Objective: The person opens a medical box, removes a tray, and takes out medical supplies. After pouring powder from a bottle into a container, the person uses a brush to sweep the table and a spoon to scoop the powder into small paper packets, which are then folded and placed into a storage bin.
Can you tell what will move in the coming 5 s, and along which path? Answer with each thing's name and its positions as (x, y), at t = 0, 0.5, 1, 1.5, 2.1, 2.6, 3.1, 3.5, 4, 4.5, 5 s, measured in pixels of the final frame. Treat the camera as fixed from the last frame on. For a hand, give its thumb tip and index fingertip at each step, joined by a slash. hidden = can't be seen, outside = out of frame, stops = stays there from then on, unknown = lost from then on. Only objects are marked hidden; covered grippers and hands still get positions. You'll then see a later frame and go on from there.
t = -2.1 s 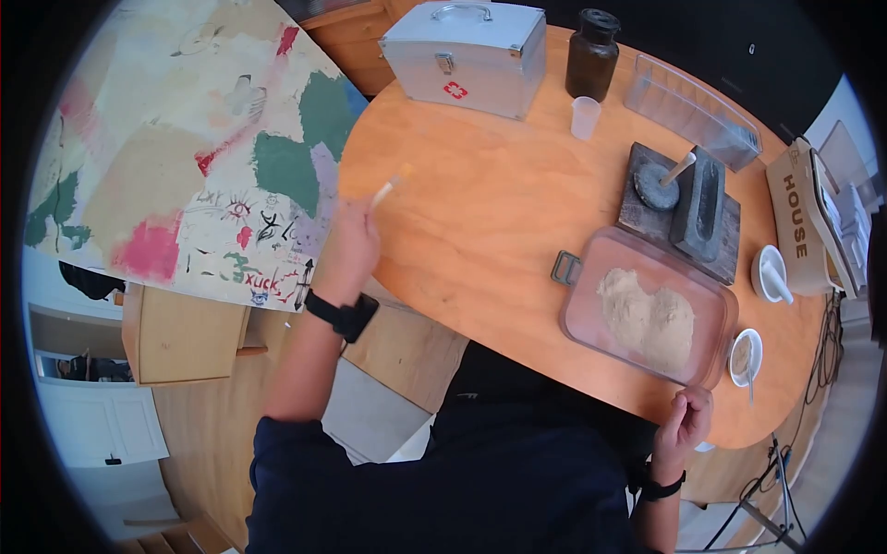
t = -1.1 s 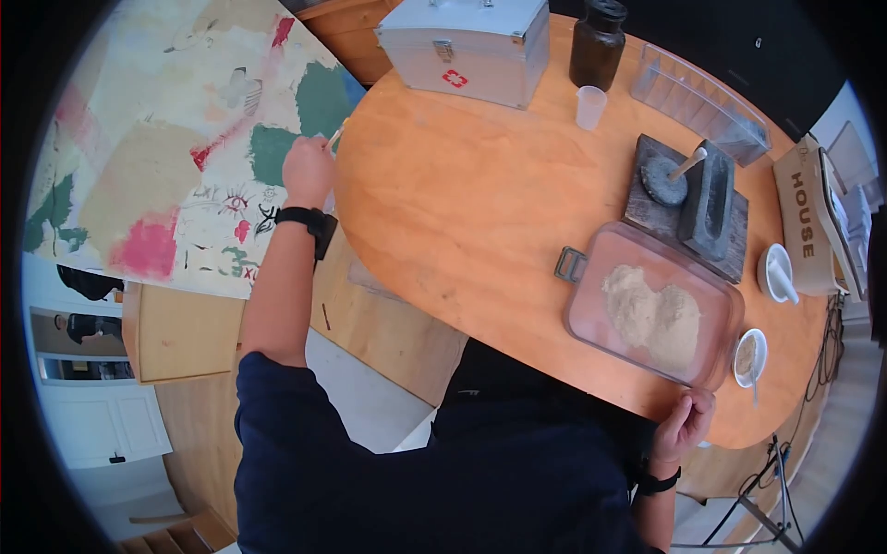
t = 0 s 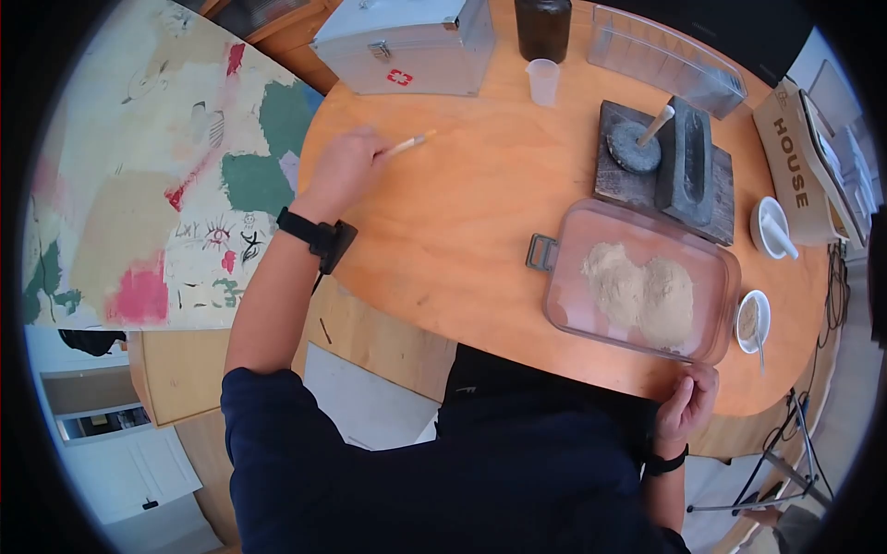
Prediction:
small wooden-handled brush: (401, 147) (445, 134) (347, 158) (418, 190) (336, 175) (406, 212) (341, 195) (349, 217) (338, 245) (414, 301) (336, 243)
left hand: (375, 146)/(376, 146) (437, 145)/(438, 143) (343, 165)/(342, 160) (388, 190)/(390, 186) (334, 186)/(336, 182) (385, 215)/(385, 215) (340, 209)/(340, 208) (349, 233)/(349, 230) (339, 263)/(339, 263) (394, 313)/(394, 305) (336, 255)/(334, 257)

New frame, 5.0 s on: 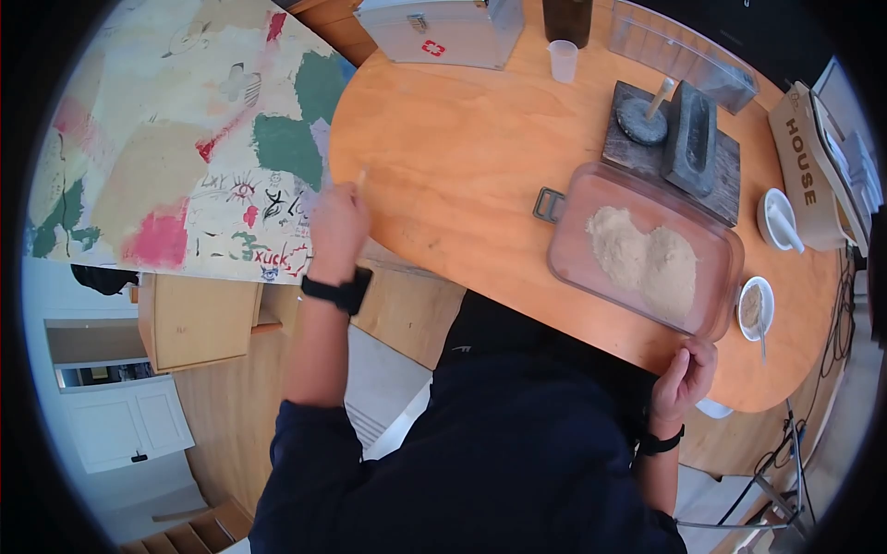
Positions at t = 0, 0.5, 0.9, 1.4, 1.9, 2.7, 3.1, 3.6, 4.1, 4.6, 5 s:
small wooden-handled brush: (359, 186) (354, 199) (387, 174) (452, 184) (438, 143) (502, 160) (483, 213) (437, 228) (351, 211) (421, 238) (477, 267)
left hand: (358, 197)/(355, 199) (361, 213)/(361, 209) (385, 188)/(383, 190) (432, 185)/(431, 185) (431, 164)/(432, 162) (474, 163)/(482, 157) (480, 238)/(485, 228) (442, 250)/(445, 243) (351, 228)/(350, 205) (403, 259)/(411, 230) (467, 287)/(473, 261)
right hand: (684, 352)/(684, 344) (682, 350)/(682, 342) (683, 350)/(684, 342) (682, 349)/(683, 342) (680, 349)/(683, 343) (679, 348)/(682, 343) (610, 336)/(612, 331) (450, 272)/(457, 275) (442, 324)/(446, 307) (507, 337)/(511, 326) (522, 332)/(526, 318)

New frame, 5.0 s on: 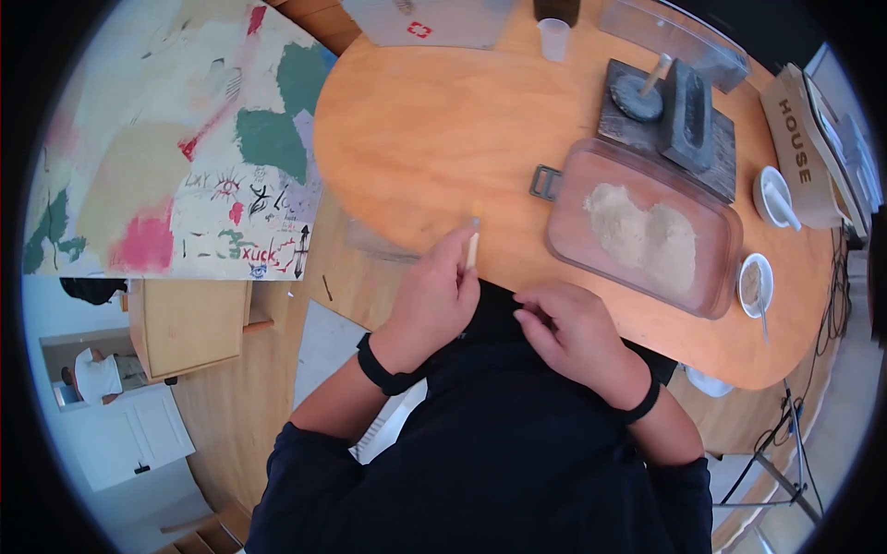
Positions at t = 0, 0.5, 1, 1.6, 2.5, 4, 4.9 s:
small wooden-handled brush: (473, 249) (540, 246) (555, 271) (649, 348) (659, 344) (539, 94) (459, 80)
translucent pink plastic tray of powder: (643, 229) (643, 229) (643, 229) (648, 232) (509, 191) (313, 188) (299, 187)
left hand: (463, 270)/(468, 242) (517, 273)/(506, 240) (516, 246)/(511, 215) (576, 160)/(562, 151) (363, 162)/(369, 157) (244, 236)/(252, 235) (235, 241)/(244, 239)
right hand: (524, 314)/(528, 299) (514, 315)/(534, 282) (569, 313)/(576, 305) (664, 374)/(668, 366) (678, 375)/(679, 356) (561, 115)/(565, 117) (477, 86)/(470, 85)

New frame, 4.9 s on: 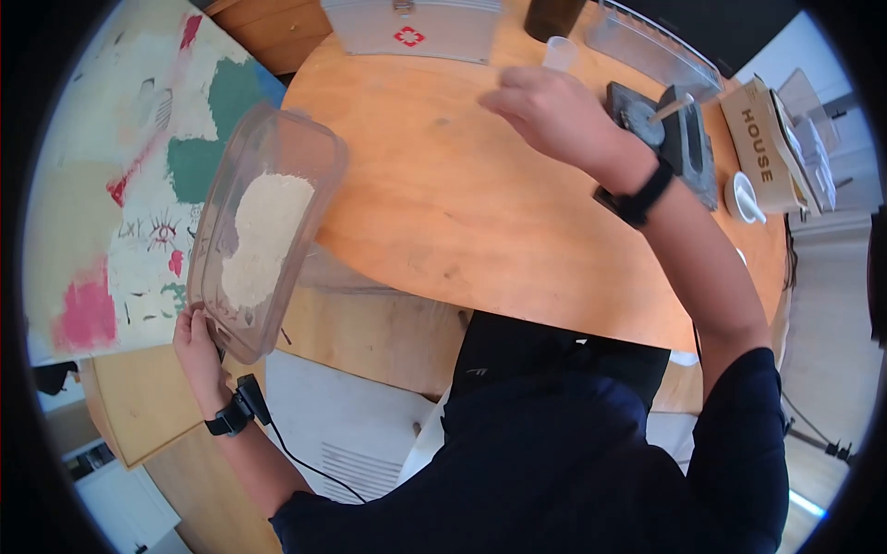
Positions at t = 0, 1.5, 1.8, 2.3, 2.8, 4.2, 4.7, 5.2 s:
small wooden-handled brush: (485, 102) (402, 104) (527, 183) (580, 143) (560, 163) (524, 229) (509, 267) (519, 270)
translucent pink plastic tray of powder: (265, 233) (261, 245) (271, 239) (290, 230) (297, 225) (287, 228) (291, 217) (290, 212)
right hand: (508, 111)/(497, 109) (442, 102)/(433, 101) (575, 175)/(562, 170) (611, 168)/(605, 159) (600, 188)/(589, 177) (545, 260)/(539, 252) (552, 283)/(541, 271) (559, 289)/(548, 278)

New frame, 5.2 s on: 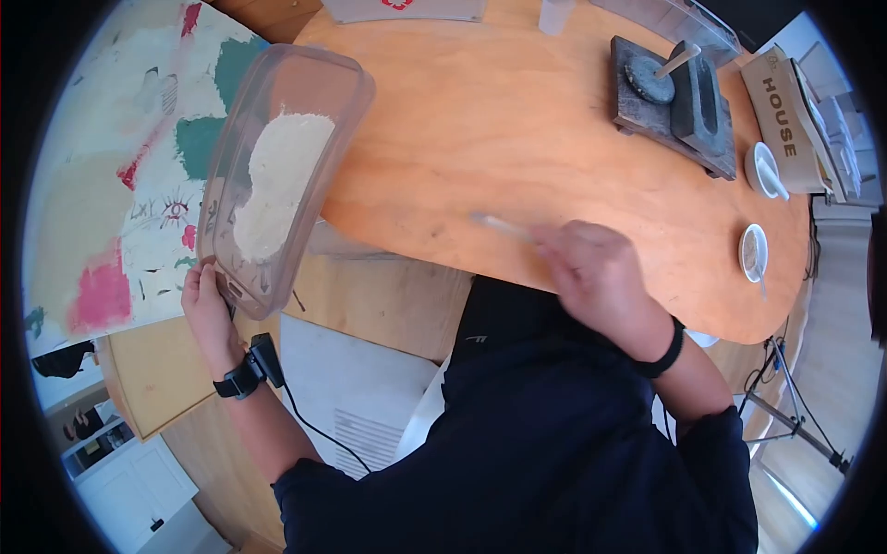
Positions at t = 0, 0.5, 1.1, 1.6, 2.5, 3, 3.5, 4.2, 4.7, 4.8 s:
small wooden-handled brush: (510, 229) (388, 219) (406, 178) (402, 159) (431, 191) (497, 185) (557, 110) (517, 99) (500, 133) (508, 146)
translucent pink plastic tray of powder: (283, 177) (273, 177) (256, 179) (250, 180) (276, 173) (302, 169) (308, 167) (308, 168) (312, 170) (316, 170)
left hand: (206, 266)/(215, 259) (201, 269)/(209, 260) (196, 272)/(203, 264) (194, 277)/(201, 270) (208, 264)/(216, 257) (224, 257)/(231, 248) stops
right hand: (553, 250)/(541, 237) (435, 233)/(417, 218) (430, 217)/(412, 195) (415, 206)/(412, 200) (454, 229)/(445, 223) (515, 232)/(505, 224) (585, 149)/(580, 132) (572, 119)/(552, 107) (560, 159)/(542, 146) (559, 166)/(545, 156)

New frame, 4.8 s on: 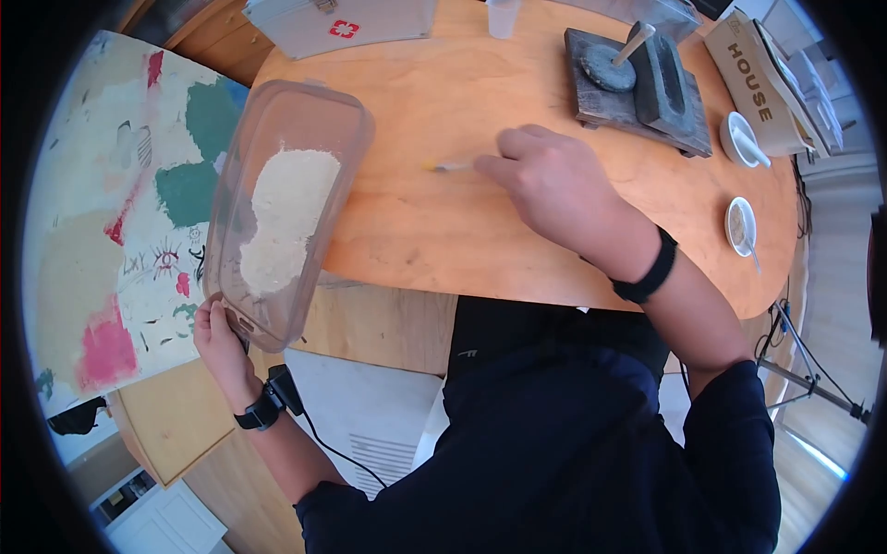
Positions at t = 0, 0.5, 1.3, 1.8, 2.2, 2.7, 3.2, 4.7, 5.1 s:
small wooden-handled brush: (462, 166) (518, 163) (543, 151) (517, 175) (518, 203) (519, 200) (528, 198) (559, 159) (579, 154)
translucent pink plastic tray of powder: (288, 212) (297, 210) (319, 174) (330, 166) stops
left hand: (214, 305)/(222, 297) (218, 300)/(226, 291) (236, 256)/(243, 253) (253, 247)/(257, 245) (264, 251)/(268, 250) (266, 248)/(266, 240) (264, 245)/(265, 238) stops
right hand: (518, 178)/(502, 170) (567, 168)/(547, 159) (592, 170)/(576, 156) (557, 208)/(553, 199) (542, 242)/(542, 238) (531, 234)/(533, 224) (553, 226)/(551, 211) (606, 190)/(594, 173) (610, 189)/(606, 174)

